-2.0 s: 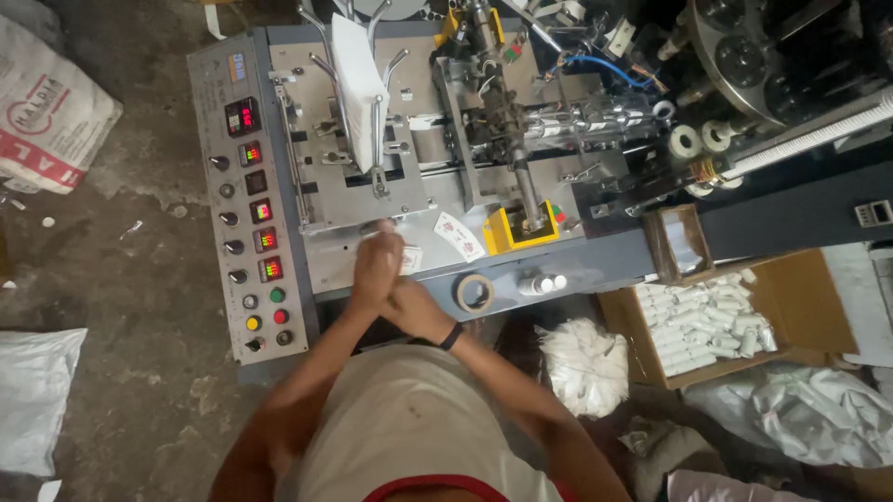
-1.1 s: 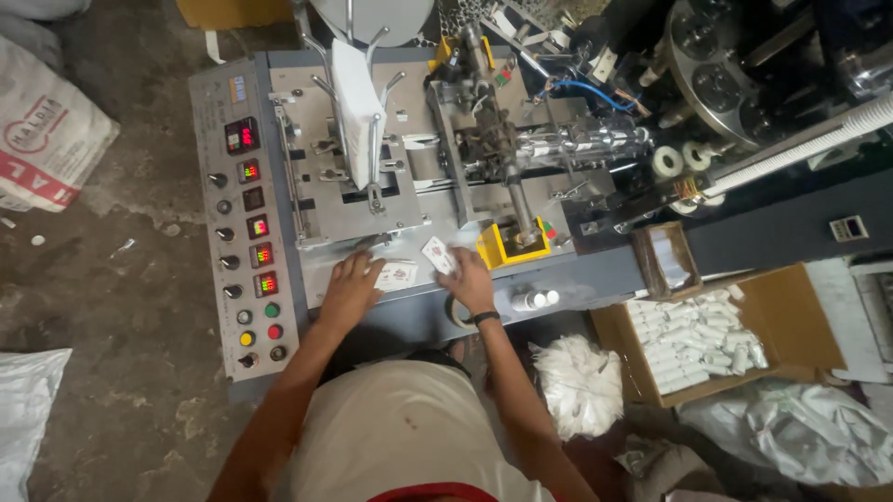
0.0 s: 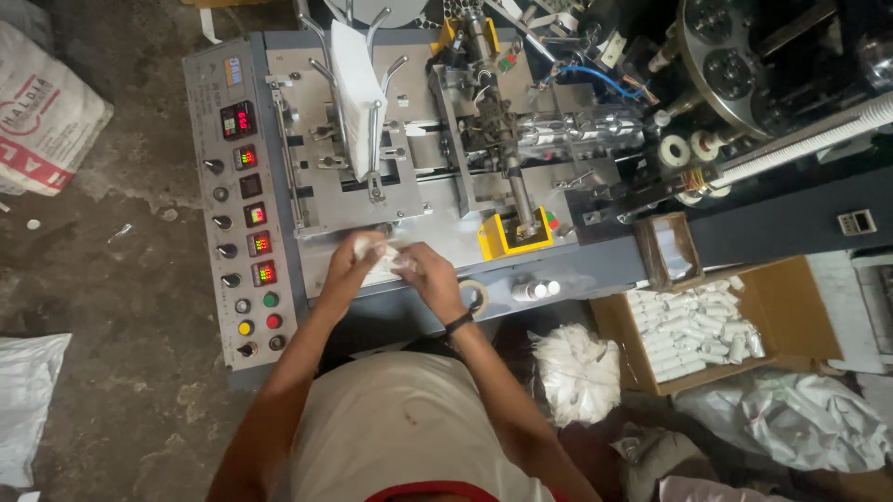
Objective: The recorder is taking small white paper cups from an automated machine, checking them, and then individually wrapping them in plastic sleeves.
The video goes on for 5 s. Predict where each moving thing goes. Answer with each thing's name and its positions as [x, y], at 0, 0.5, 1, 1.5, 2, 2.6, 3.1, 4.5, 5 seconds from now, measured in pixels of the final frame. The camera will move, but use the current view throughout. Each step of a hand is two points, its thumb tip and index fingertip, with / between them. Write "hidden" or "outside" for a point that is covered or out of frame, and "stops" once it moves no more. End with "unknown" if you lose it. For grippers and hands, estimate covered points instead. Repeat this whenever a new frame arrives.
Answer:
bunch of flat paper cup blanks: [381, 261] [392, 303] [390, 305] [390, 309] [385, 294] [379, 262] [362, 269] stops
left hand: [381, 250]/[382, 240] [396, 320]/[382, 317] [393, 317]/[397, 307] [398, 326]/[400, 313] [379, 323]/[377, 302] [365, 287]/[361, 254] [366, 286]/[352, 251] [362, 287]/[349, 257] [360, 291]/[348, 261]
right hand: [397, 266]/[408, 260] [377, 293]/[377, 269] [376, 293]/[376, 274] [375, 297]/[370, 278] [386, 312]/[386, 261] [395, 277]/[398, 235] [366, 300]/[362, 242] [363, 296]/[359, 249] [362, 293]/[363, 249]

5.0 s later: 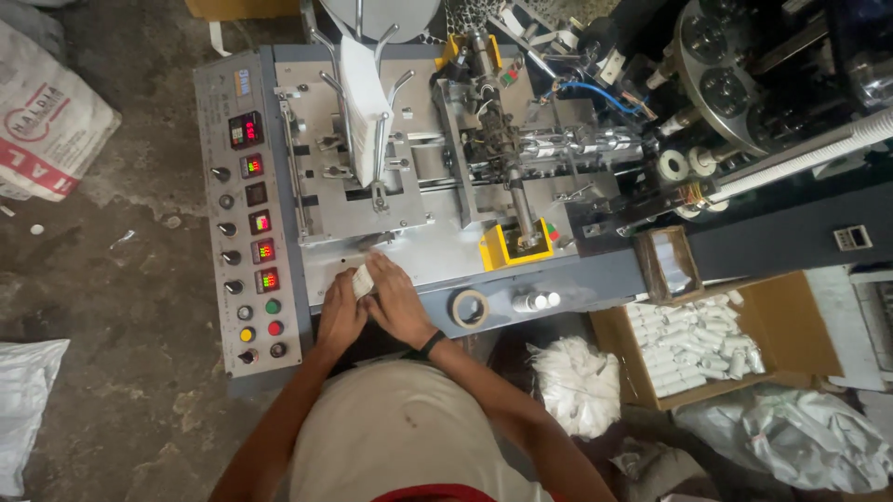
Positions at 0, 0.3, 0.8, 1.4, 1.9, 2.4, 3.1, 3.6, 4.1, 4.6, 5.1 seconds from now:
bunch of flat paper cup blanks: [363, 282] [370, 285] [376, 188] [365, 48] [361, 51] [370, 67] hidden hidden hidden hidden hidden
left hand: [364, 299]/[352, 269] [362, 303]/[355, 273] [340, 285]/[310, 257] [390, 348]/[387, 354] [395, 356]/[390, 363] [411, 368]/[400, 371] [567, 410]/[545, 408] [556, 403]/[538, 414] [500, 341]/[495, 349] [524, 368]/[511, 363] [517, 354]/[504, 353]
right hand: [367, 300]/[369, 257] [377, 294]/[375, 263] [401, 230]/[409, 199] [380, 89]/[373, 65] [385, 104]/[380, 69] [413, 328]/[411, 317] [605, 361]/[606, 352] [605, 310]/[598, 300] [597, 267]/[602, 269] [625, 294]/[640, 280] [816, 161]/[871, 148]

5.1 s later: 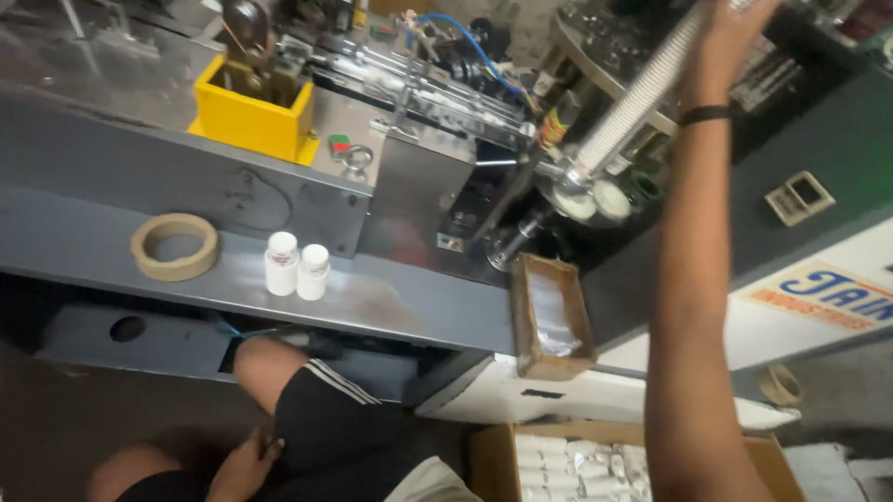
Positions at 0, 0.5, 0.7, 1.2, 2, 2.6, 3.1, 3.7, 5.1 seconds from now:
short stack of white paper cups: hidden hidden [397, 213] [342, 249] [282, 267] [288, 255] [278, 259] [319, 270] [374, 278]
long stack of white paper cups: [635, 100] [635, 100] [635, 100] [635, 100] [635, 100] [635, 100] [635, 100] [635, 100] [677, 127]
left hand: [280, 438]/[264, 438] [261, 454]/[248, 458] [258, 460]/[245, 460] [261, 462]/[247, 459] [257, 462]/[244, 459] [254, 464]/[241, 464] [258, 461]/[246, 462] [261, 463]/[246, 463] [354, 434]/[335, 428]

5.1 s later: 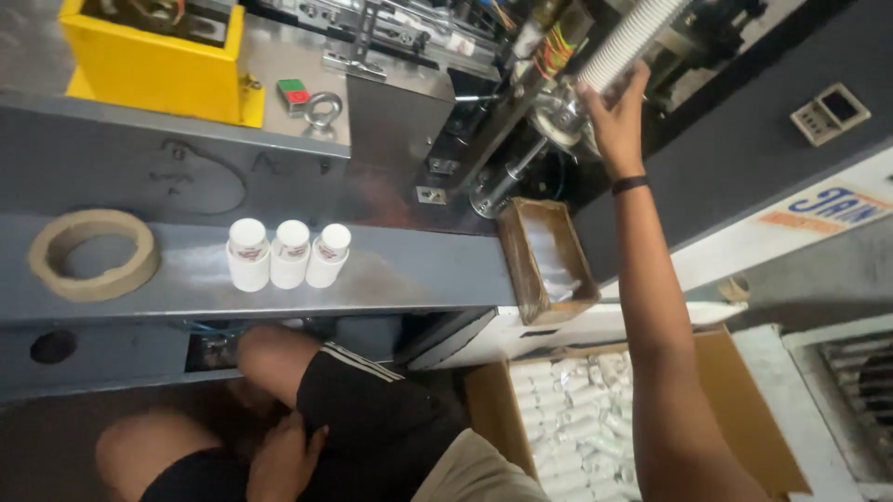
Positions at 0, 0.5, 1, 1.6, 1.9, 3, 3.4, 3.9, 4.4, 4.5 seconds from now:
long stack of white paper cups: [628, 42] [649, 6] outside [297, 326] [406, 219] [416, 242] [389, 279] [399, 258] hidden hidden
left hand: [324, 427]/[302, 423] [316, 427]/[287, 409] [320, 413]/[302, 393] [116, 395]/[96, 360] [376, 334]/[342, 309] [378, 329]/[329, 323] [374, 335]/[336, 319] [376, 335]/[337, 321] [401, 345]/[370, 327] [400, 345]/[369, 325]

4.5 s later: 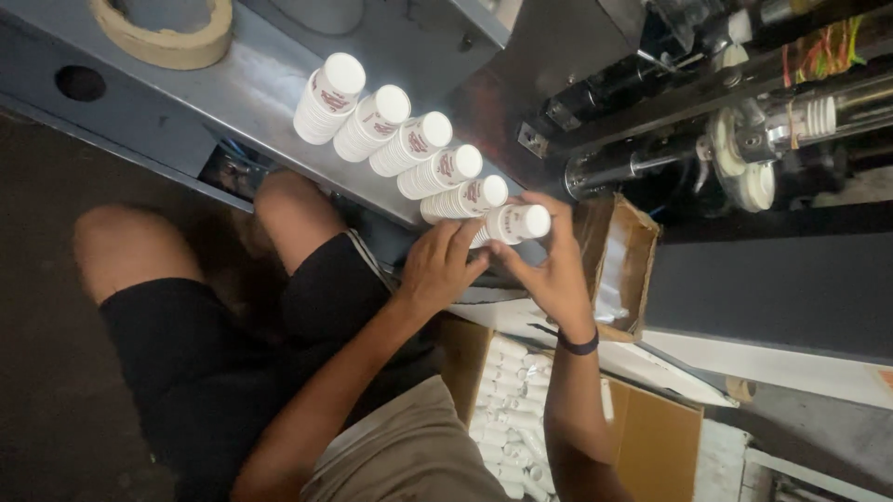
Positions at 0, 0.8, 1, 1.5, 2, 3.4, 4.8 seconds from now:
short stack of white paper cups: [511, 224] [487, 218] [487, 218] [487, 218] [487, 218] [487, 218] [497, 244]
clear plastic sleeve: hidden hidden hidden [670, 252] [565, 316] [125, 271] [500, 264]
left hand: [486, 255]/[477, 220] [476, 248]/[459, 233] [491, 248]/[477, 246] [484, 255]/[472, 253] [546, 366]/[553, 317] [115, 348]/[130, 350] [465, 287]/[491, 264]
right hand: [494, 246]/[528, 197] [623, 196]/[636, 181] [645, 245]/[650, 239] [714, 244]/[708, 244] [606, 286]/[608, 286] [379, 307]/[381, 298] [514, 265]/[517, 245]

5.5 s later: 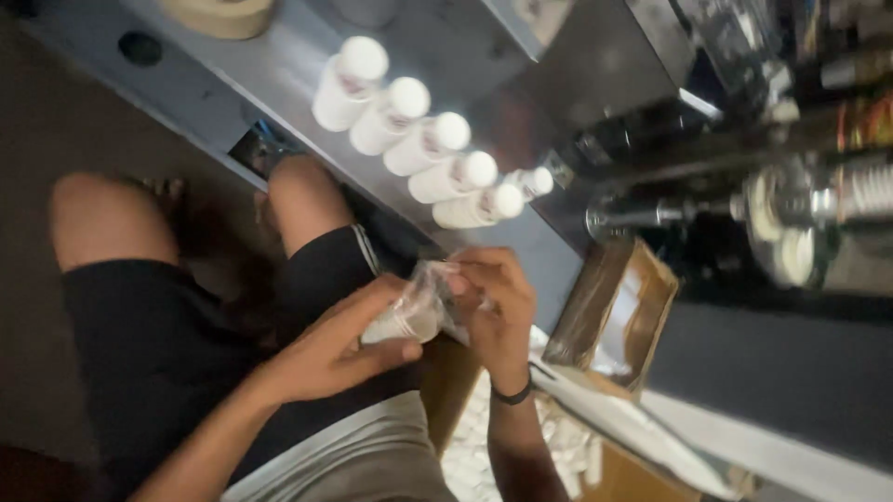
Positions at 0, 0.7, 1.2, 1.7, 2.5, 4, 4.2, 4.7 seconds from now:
short stack of white paper cups: [402, 321] [420, 371] hidden hidden hidden hidden hidden hidden
short stack of white paper cups: [477, 208] [477, 208] [477, 208] [477, 208] [477, 208] [466, 214] [458, 241] hidden
clear plastic sleeve: [423, 300] [424, 368] hidden hidden hidden hidden hidden hidden
clear plastic sleeve: hidden [465, 297] [374, 318] [257, 278] [319, 286] [467, 255] [443, 285] [380, 334]
left hand: [411, 341]/[420, 306] [354, 369]/[374, 359] [360, 327]/[360, 330] [264, 335]/[262, 338] [340, 314]/[330, 318] [428, 270]/[443, 252] [400, 292]/[418, 269] [384, 334]/[391, 287]
right hand: [446, 291]/[444, 279] [444, 321]/[441, 272] [356, 351]/[365, 305] [371, 320]/[385, 295] [341, 308]/[343, 293] [472, 246]/[483, 219] [445, 286]/[450, 270] [370, 331]/[372, 316]

